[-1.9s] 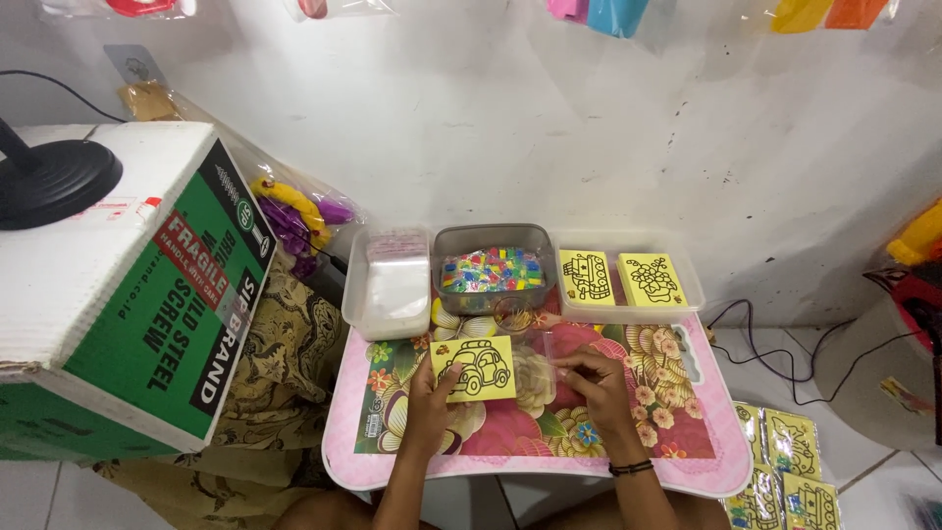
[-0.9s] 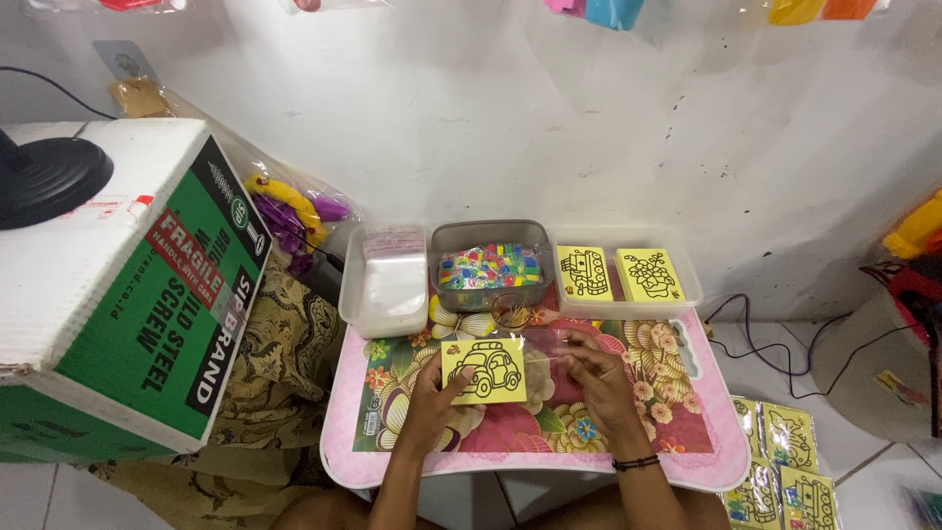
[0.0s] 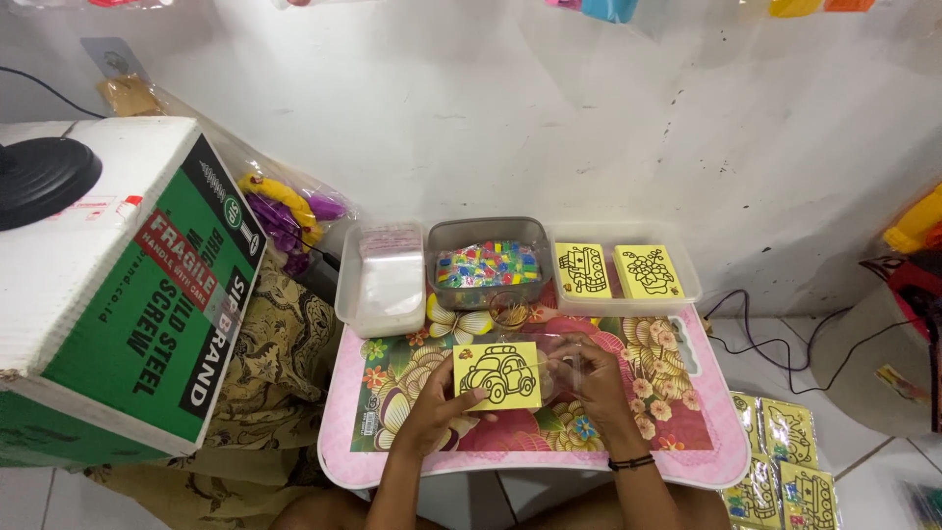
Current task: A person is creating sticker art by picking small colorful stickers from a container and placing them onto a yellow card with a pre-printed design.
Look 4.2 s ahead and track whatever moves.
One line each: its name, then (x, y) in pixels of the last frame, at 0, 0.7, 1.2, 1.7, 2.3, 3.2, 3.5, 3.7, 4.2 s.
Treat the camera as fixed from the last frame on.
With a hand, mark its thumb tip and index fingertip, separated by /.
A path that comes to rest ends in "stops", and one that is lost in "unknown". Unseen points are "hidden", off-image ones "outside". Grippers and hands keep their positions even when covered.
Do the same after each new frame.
yellow car card in clear plastic sleeve: (497, 375) (491, 375) (493, 375) (492, 376) (482, 371) stops
left hand: (482, 394)/(481, 356) (481, 387)/(479, 357) (488, 392)/(481, 356) (485, 391)/(478, 358) (479, 382)/(469, 349) stops
right hand: (548, 368)/(550, 362) (542, 373)/(538, 367) (536, 381)/(536, 379) (534, 386)/(534, 381) (542, 385)/(533, 370) (544, 381)/(524, 369) (544, 386)/(524, 369) (543, 385)/(525, 368) (554, 367)/(535, 372)

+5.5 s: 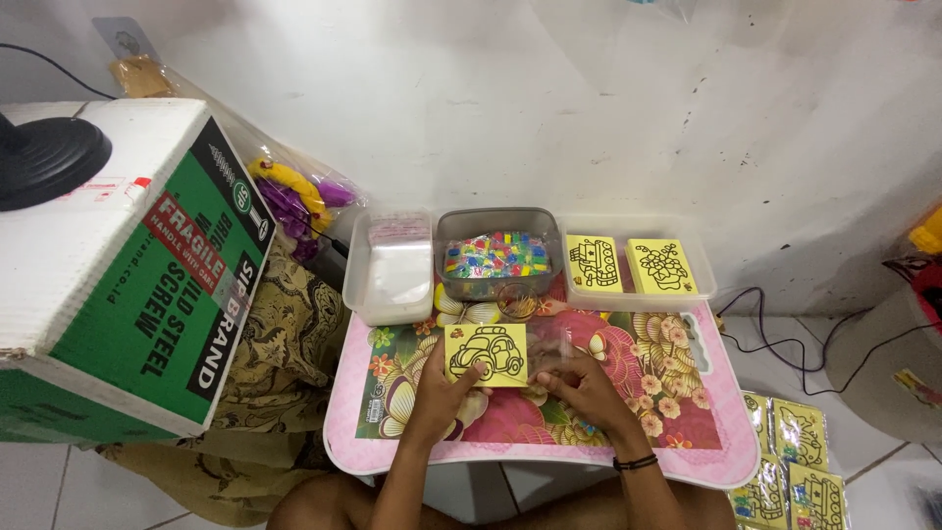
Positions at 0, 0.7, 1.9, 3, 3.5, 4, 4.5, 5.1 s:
right hand: (539, 380)/(532, 383) (533, 383)/(526, 377) (542, 379)/(535, 368) (533, 389)/(521, 380) (530, 395)/(519, 379) (530, 397)/(517, 379) (529, 399)/(515, 377) (529, 390)/(512, 378)

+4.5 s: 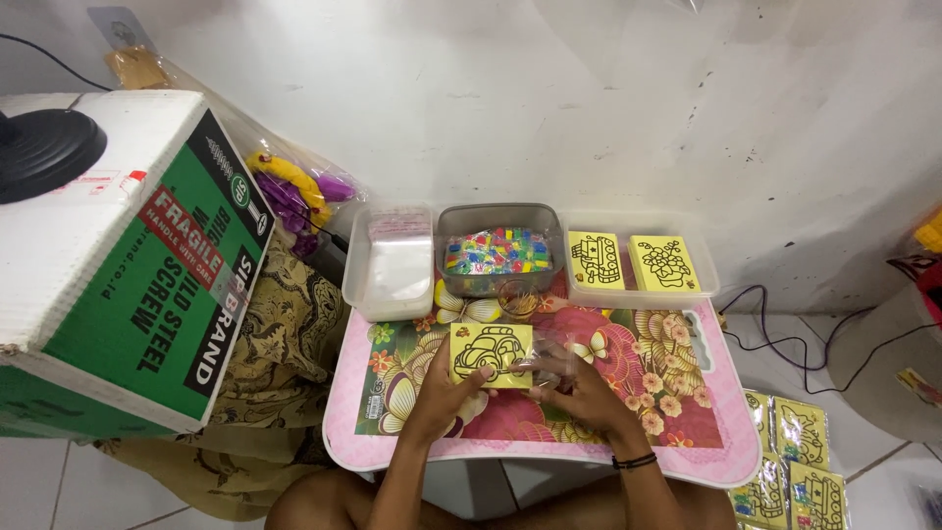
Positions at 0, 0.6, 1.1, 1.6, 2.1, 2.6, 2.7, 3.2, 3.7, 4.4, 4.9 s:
yellow car card in clear plastic sleeve: (492, 356) (492, 356) (490, 353) (485, 349) (462, 331) (448, 324) (449, 324) (456, 327) (463, 331) (474, 344) (480, 349)
small colorful sticker strip: hidden hidden hidden hidden hidden hidden hidden (521, 235) (564, 274) (556, 337) (535, 339)
left hand: (488, 372)/(477, 332) (486, 368)/(478, 331) (482, 366)/(474, 331) (475, 360)/(469, 328) (452, 347)/(450, 331) (437, 338)/(438, 323) (439, 337)/(440, 322) (446, 338)/(447, 323) (454, 345)/(451, 325) (464, 355)/(460, 332) (470, 358)/(464, 327)
right hand: (529, 395)/(515, 373) (529, 387)/(513, 374) (559, 360)/(534, 358) (572, 348)/(568, 307) (577, 268)/(574, 241) (536, 249)/(516, 233) (535, 244)/(523, 239) (518, 239)/(517, 236) (573, 275)/(575, 247) (567, 337)/(567, 327) (544, 342)/(546, 331)

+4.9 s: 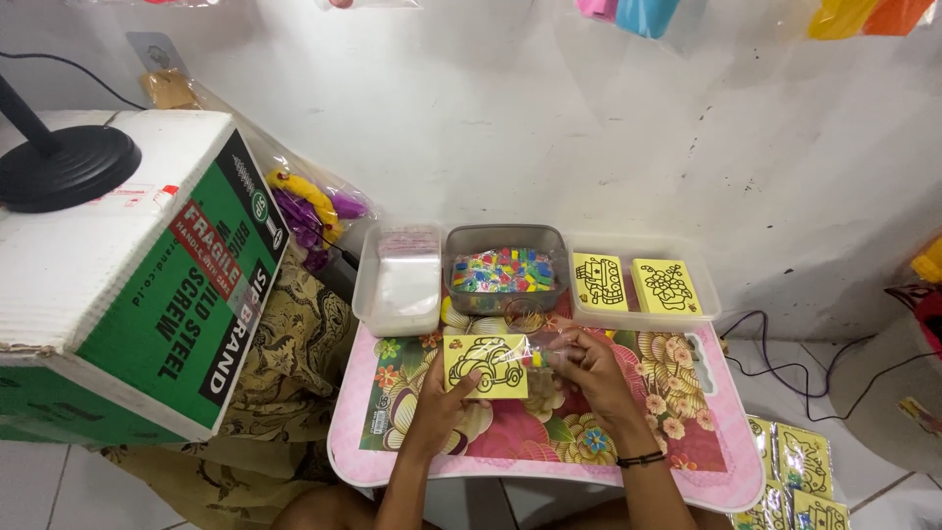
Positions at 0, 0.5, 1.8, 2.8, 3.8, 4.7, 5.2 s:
yellow car card in clear plastic sleeve: (487, 367) (494, 373) (500, 378) (502, 381) (504, 379) (502, 378) (486, 366)
small colorful sticker strip: (542, 358) (519, 365) (508, 372) (506, 374) (506, 372) (500, 369) (477, 359)
left hand: (477, 375)/(472, 345) (486, 382)/(478, 348) (490, 385)/(485, 357) (492, 387)/(486, 356) (493, 385)/(488, 356) (490, 385)/(485, 355) (476, 374)/(475, 351)
right hand: (550, 361)/(553, 351) (535, 371)/(556, 346) (522, 379)/(524, 379) (528, 384)/(527, 366) (522, 380)/(524, 370) (528, 375)/(525, 358) (550, 391)/(540, 333)

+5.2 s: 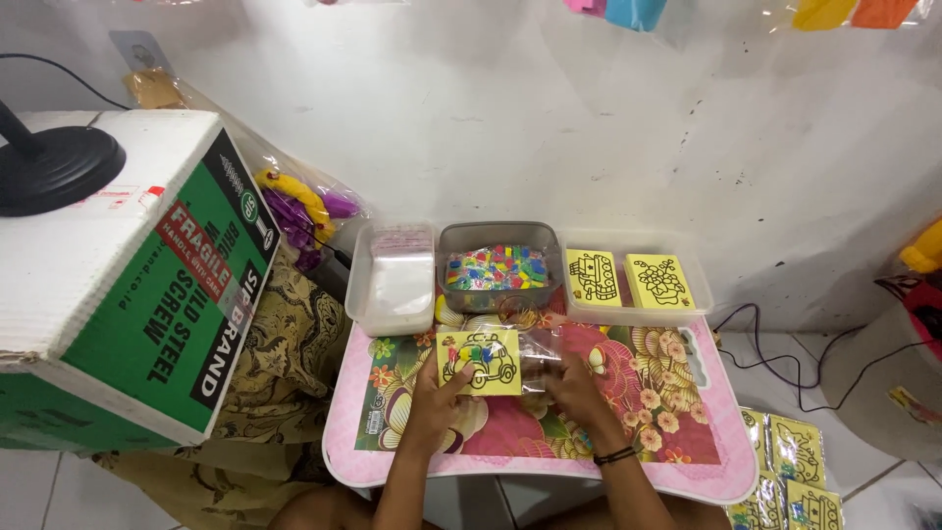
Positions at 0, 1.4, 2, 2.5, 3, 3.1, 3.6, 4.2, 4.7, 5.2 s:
yellow car card in clear plastic sleeve: (480, 362) (522, 389) (505, 369) (503, 366) (498, 361) (497, 361) (507, 379) (510, 396) stops
small colorful sticker strip: (471, 355) (529, 398) (511, 381) (508, 381) (505, 372) (505, 372) (513, 393) (518, 408) stops
left hand: (470, 371)/(468, 347) (483, 361)/(473, 327) (474, 360)/(445, 321) (478, 369)/(457, 326) (476, 363)/(453, 325) (476, 363)/(452, 324) (486, 377)/(468, 328) (475, 362)/(459, 330) (476, 364)/(462, 332) (480, 367)/(481, 354)
right hand: (544, 386)/(534, 328) (541, 357)/(542, 359) (534, 377)/(528, 356) (529, 376)/(527, 356) (533, 380)/(525, 360) (531, 383)/(525, 362) (538, 362)/(533, 354) (538, 364)/(541, 339) (533, 368)/(545, 322) (534, 369)/(531, 344)

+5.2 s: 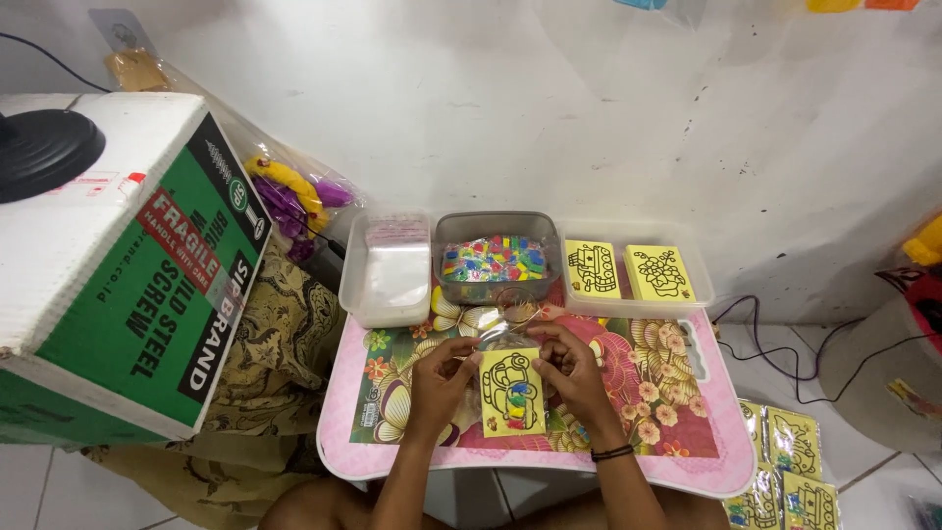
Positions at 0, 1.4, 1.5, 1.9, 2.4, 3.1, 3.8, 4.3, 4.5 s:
left hand: (479, 357)/(481, 343) (479, 356)/(482, 350) (477, 355)/(482, 350) (476, 355)/(480, 353) (471, 356)/(475, 357) (473, 351)/(483, 358) stops
right hand: (534, 359)/(531, 333) (532, 359)/(530, 349) (531, 360)/(529, 349) (529, 361)/(530, 345) (525, 368)/(527, 358) (538, 352)/(535, 353) stops

